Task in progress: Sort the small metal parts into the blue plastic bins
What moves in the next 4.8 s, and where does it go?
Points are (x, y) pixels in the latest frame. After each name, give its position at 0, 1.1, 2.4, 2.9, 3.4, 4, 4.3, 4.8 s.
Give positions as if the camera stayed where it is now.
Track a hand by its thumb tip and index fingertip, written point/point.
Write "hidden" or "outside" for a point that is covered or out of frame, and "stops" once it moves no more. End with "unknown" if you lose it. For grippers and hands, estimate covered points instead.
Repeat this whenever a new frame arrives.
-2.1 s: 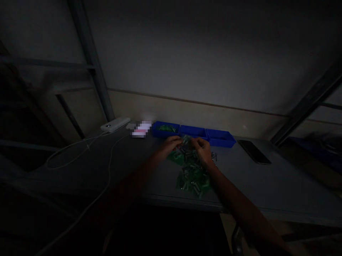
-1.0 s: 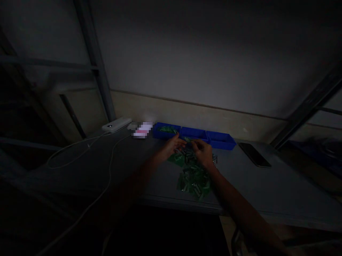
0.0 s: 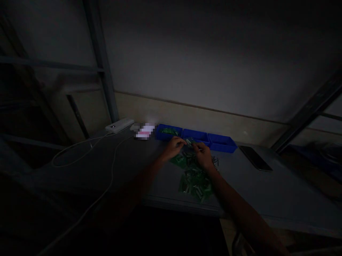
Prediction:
left hand: (184, 143)/(187, 145) (184, 144)/(186, 144) (188, 146)/(187, 145) (182, 137)/(185, 145) (185, 140)/(182, 137) (181, 139)/(181, 139) (182, 137)/(183, 141) (187, 142)/(186, 141)

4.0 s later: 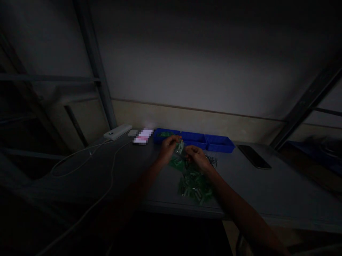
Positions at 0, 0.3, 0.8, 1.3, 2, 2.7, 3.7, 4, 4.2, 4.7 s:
small green plastic parts bag: (181, 147) (188, 146) (186, 145) (191, 131) hidden hidden hidden hidden hidden hidden
small green plastic parts bag: hidden hidden hidden hidden (187, 157) (189, 151) (190, 152) (190, 151) (188, 149) (183, 147)
left hand: (178, 142)/(178, 142) (179, 141)/(180, 144) (184, 145)/(183, 144) (186, 157)/(188, 156) (183, 158)/(187, 154) (186, 146)/(184, 147) (187, 150)/(185, 152) (185, 143)/(186, 150) (184, 147)/(185, 146) (180, 145)/(182, 146)
right hand: (185, 149)/(186, 150) (194, 144)/(193, 147) (192, 145)/(189, 150) (196, 132)/(193, 135) (194, 149)/(193, 147) (195, 149)/(195, 151) (197, 147)/(195, 151) (196, 148)/(193, 149) (193, 149)/(190, 149) (187, 147)/(187, 151)

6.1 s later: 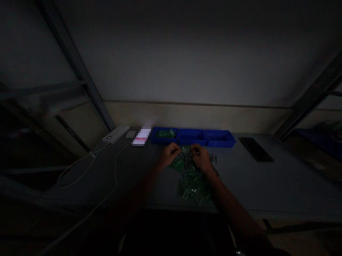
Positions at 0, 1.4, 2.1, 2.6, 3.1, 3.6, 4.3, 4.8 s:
small green plastic parts bag: (185, 151) (191, 144) (171, 139) hidden hidden hidden hidden hidden
small green plastic parts bag: (177, 164) (177, 164) (177, 164) (177, 164) (179, 159) (181, 154) (184, 149) (184, 152)
left hand: (182, 151)/(178, 151) (182, 145)/(183, 147) (170, 139)/(169, 140) (177, 149)/(177, 146) unknown
right hand: (192, 149)/(189, 150) (196, 146)/(196, 140) (188, 151)/(186, 148) (191, 149)/(189, 150) (188, 153)/(186, 154) (186, 152)/(187, 154) (189, 150)/(191, 148) (191, 146)/(191, 151)

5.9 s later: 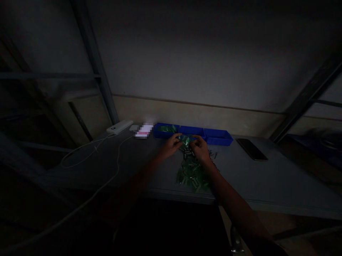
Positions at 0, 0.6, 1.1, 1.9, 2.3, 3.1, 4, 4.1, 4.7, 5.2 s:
small green plastic parts bag: (186, 141) (185, 138) (184, 145) (175, 127) hidden hidden hidden hidden hidden hidden
small green plastic parts bag: hidden hidden hidden hidden (188, 158) (184, 139) (179, 142) (183, 142) (178, 138) (180, 138)
left hand: (183, 143)/(182, 135) (181, 140)/(182, 135) (178, 144)/(181, 143) (184, 153)/(185, 150) (190, 158)/(189, 156) (181, 145)/(182, 144) (179, 140)/(178, 136) (181, 143)/(180, 140) (174, 131)/(177, 141) (178, 139)/(178, 137)
right hand: (191, 142)/(191, 137) (190, 139)/(191, 144) (193, 142)/(188, 142) (175, 130)/(175, 130) (188, 137)/(188, 136) (186, 139)/(187, 138) (185, 138)/(183, 146) (186, 137)/(184, 146) (185, 143)/(182, 142) (184, 142)/(183, 147)

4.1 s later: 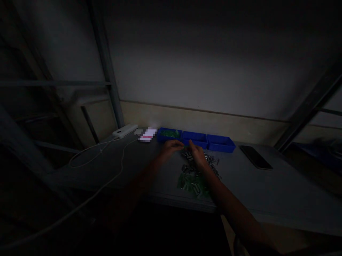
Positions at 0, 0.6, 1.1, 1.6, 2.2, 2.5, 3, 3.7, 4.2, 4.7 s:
small green plastic parts bag: (185, 146) (181, 143) (182, 143) (187, 144) (180, 149) (171, 138) (172, 132) hidden hidden hidden
small green plastic parts bag: hidden hidden hidden hidden hidden hidden hidden (188, 178) (182, 164) (184, 155)
left hand: (183, 147)/(183, 145) (176, 136)/(180, 146) (180, 144)/(180, 142) (177, 148)/(182, 146) (181, 145)/(179, 144) (172, 137)/(170, 134) (167, 130)/(172, 129) (191, 192)/(197, 175) (180, 163)/(181, 164) (192, 151)/(196, 151)
right hand: (188, 142)/(187, 151) (187, 148)/(185, 146) (186, 147)/(185, 152) (188, 145)/(186, 147) (184, 155)/(181, 145) (178, 157)/(175, 148) (198, 149)/(192, 144) (201, 145)/(196, 142) (195, 148)/(190, 145) (194, 140)/(191, 143)

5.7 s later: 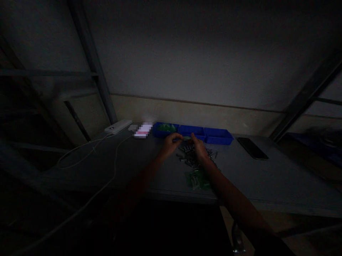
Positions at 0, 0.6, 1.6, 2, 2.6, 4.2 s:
small green plastic parts bag: (186, 139) (182, 142) (185, 137) (182, 143) (170, 128) hidden
small green plastic parts bag: hidden hidden hidden hidden (192, 179) (186, 133)
left hand: (181, 140)/(183, 139) (180, 134)/(181, 140) (179, 140)/(182, 141) (179, 136)/(180, 141) (168, 129)/(171, 130) (183, 131)/(182, 132)
right hand: (191, 134)/(187, 143) (187, 144)/(182, 141) (186, 138)/(185, 141) (186, 143)/(181, 139) (190, 139)/(189, 140) (196, 130)/(187, 136)

